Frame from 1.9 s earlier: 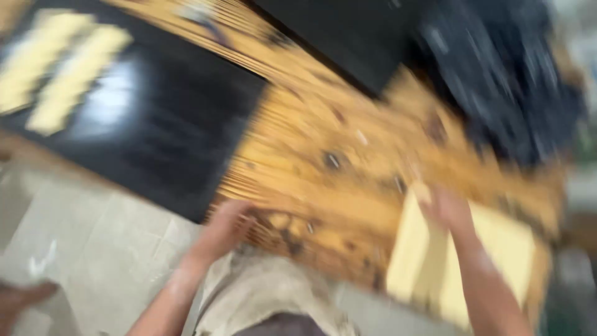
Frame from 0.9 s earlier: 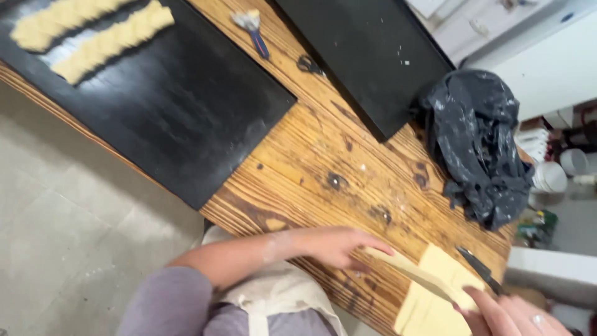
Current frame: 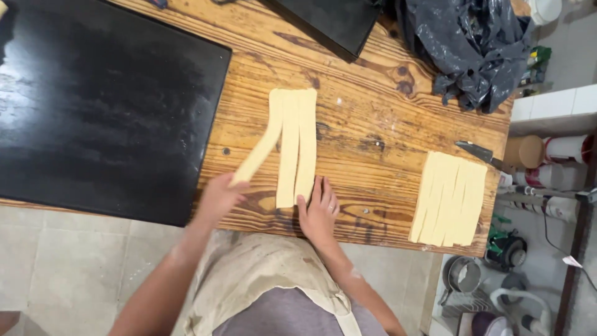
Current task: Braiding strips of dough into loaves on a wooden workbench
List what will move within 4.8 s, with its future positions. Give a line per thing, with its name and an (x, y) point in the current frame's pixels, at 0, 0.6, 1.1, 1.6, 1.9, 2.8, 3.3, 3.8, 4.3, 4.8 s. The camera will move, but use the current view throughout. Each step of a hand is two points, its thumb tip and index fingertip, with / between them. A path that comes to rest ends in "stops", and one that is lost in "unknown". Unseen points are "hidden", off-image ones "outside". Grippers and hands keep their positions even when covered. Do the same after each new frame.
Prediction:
pale yellow three-strand dough piece: (292, 147) (290, 144) (290, 147) (288, 150) (273, 136) (259, 138) (259, 135) (262, 135) (267, 130) (271, 129)
left hand: (245, 184)/(240, 175) (288, 209)/(289, 181) (240, 171)/(235, 162) (200, 135)/(189, 123) (245, 160)/(252, 163) (202, 173)/(190, 187) (199, 138)/(182, 127) (172, 152)/(172, 145) (294, 148)/(294, 117) (222, 127)/(206, 100)
right hand: (300, 198)/(319, 177) (328, 187)/(344, 174) (360, 179)/(373, 171) (354, 177)/(367, 169) (244, 201)/(249, 175) (285, 116)/(291, 95) (272, 102)/(272, 82) (267, 148)/(298, 118) (315, 186)/(310, 154) (339, 168)/(343, 142)

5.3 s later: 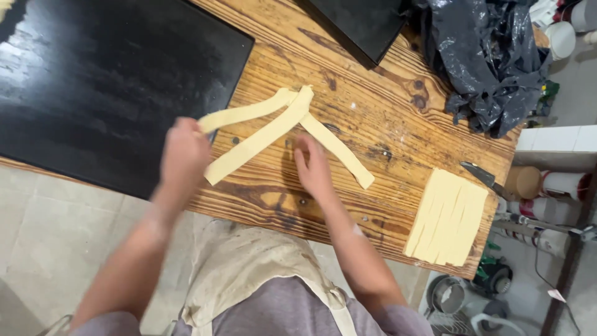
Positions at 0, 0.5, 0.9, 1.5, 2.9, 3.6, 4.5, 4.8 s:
pale yellow three-strand dough piece: (283, 124) (307, 131) (306, 132) (309, 133) (289, 133) (281, 137) (303, 150) (306, 149)
left hand: (209, 143)/(206, 141) (288, 132)/(301, 118) (291, 105)/(292, 98) (309, 114)/(318, 92) (257, 136)/(256, 112) (184, 167)/(178, 157) (289, 169)/(293, 143) (298, 161)/(302, 137)
right hand: (294, 152)/(294, 140) (330, 178)/(325, 181) (351, 189)/(357, 195) (369, 184)/(372, 174) (259, 190)/(260, 180) (291, 128)/(289, 105) (326, 193)/(325, 191) (348, 193)/(358, 187)

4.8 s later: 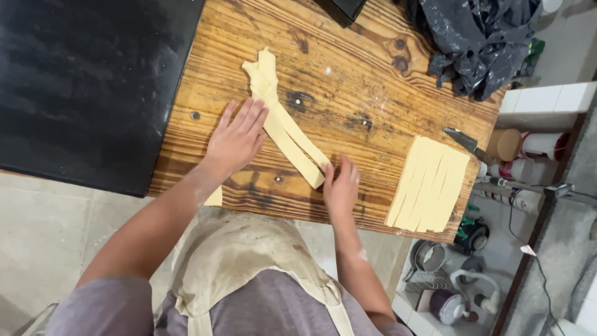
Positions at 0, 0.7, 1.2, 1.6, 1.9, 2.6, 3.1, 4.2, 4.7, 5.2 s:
pale yellow three-strand dough piece: (275, 119) (272, 119) (263, 115) (260, 118) (261, 116) (269, 123) (268, 126) (264, 125) stops
left hand: (266, 134)/(268, 106) (275, 115)/(282, 88) (221, 152)/(201, 125) (235, 180)/(221, 167) (181, 156)/(176, 143) (264, 175)/(269, 155) (269, 166)/(274, 138) (232, 186)/(228, 174) (225, 183)/(225, 160) (250, 196)/(241, 174)
right hand: (323, 166)/(334, 159) (374, 148)/(373, 147) (245, 191)/(242, 175) (257, 163)/(252, 140) (252, 163)/(243, 143) (294, 180)/(293, 174) (298, 177)/(306, 170) (266, 196)/(280, 176) (263, 186)/(254, 167) (272, 143)/(268, 121)

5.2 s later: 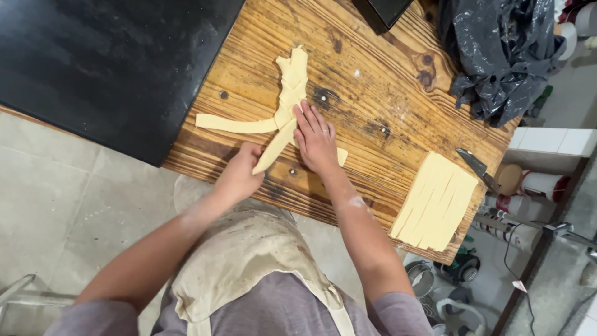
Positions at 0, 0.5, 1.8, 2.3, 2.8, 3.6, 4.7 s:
left hand: (265, 180)/(259, 157) (238, 135)/(236, 114) (284, 173)/(292, 150) (297, 153)/(306, 128) (250, 183)/(244, 165) (286, 196)/(293, 175) (252, 192)/(245, 177)
right hand: (295, 131)/(295, 107) (279, 158)/(274, 136) (332, 159)/(348, 147) (354, 173)/(368, 170) (279, 186)/(277, 167) (301, 182)/(311, 175) (282, 193)/(267, 181)

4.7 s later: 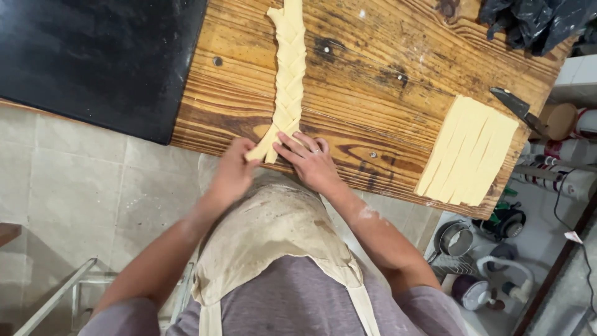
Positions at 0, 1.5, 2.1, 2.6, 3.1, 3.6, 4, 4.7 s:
left hand: (260, 160)/(251, 146) (270, 156)/(267, 143) (273, 158)/(269, 140) (283, 160)/(286, 141) (284, 162)/(292, 142) (273, 155)/(270, 149) (284, 163)/(290, 155) (276, 168)/(285, 157)
right hand: (291, 158)/(274, 147) (298, 156)/(293, 147) (282, 168)/(280, 144) (305, 167)/(301, 156) (320, 137)/(321, 132) (288, 168)/(278, 151) (302, 160)/(309, 149) (299, 166)/(290, 158)

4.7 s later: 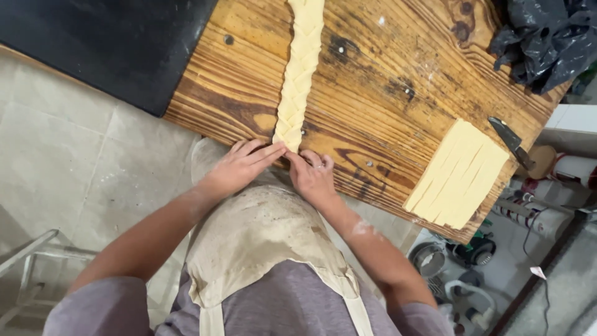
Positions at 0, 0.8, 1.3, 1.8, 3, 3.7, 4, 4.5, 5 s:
pale yellow three-strand dough piece: (298, 75) (298, 71) (304, 74) (239, 73) outside stops
pale yellow three-strand dough piece: (444, 169) (444, 169) (444, 169) (444, 169) (444, 169) (447, 175) (442, 182) (449, 213) (369, 108)
left hand: (271, 159)/(281, 150) (280, 146)/(263, 116) (289, 155)/(265, 108) (210, 132)/(219, 97) outside (198, 143)/(200, 128) (267, 154)/(267, 141) (411, 227)/(441, 176) (331, 146)/(341, 128)
right hand: (294, 161)/(286, 151) (304, 74)/(334, 54) (316, 43)/(340, 24) outside (313, 169)/(325, 164) (475, 133)/(483, 125) (463, 140)/(469, 142) (483, 233)/(505, 229) (409, 35)/(426, 40)

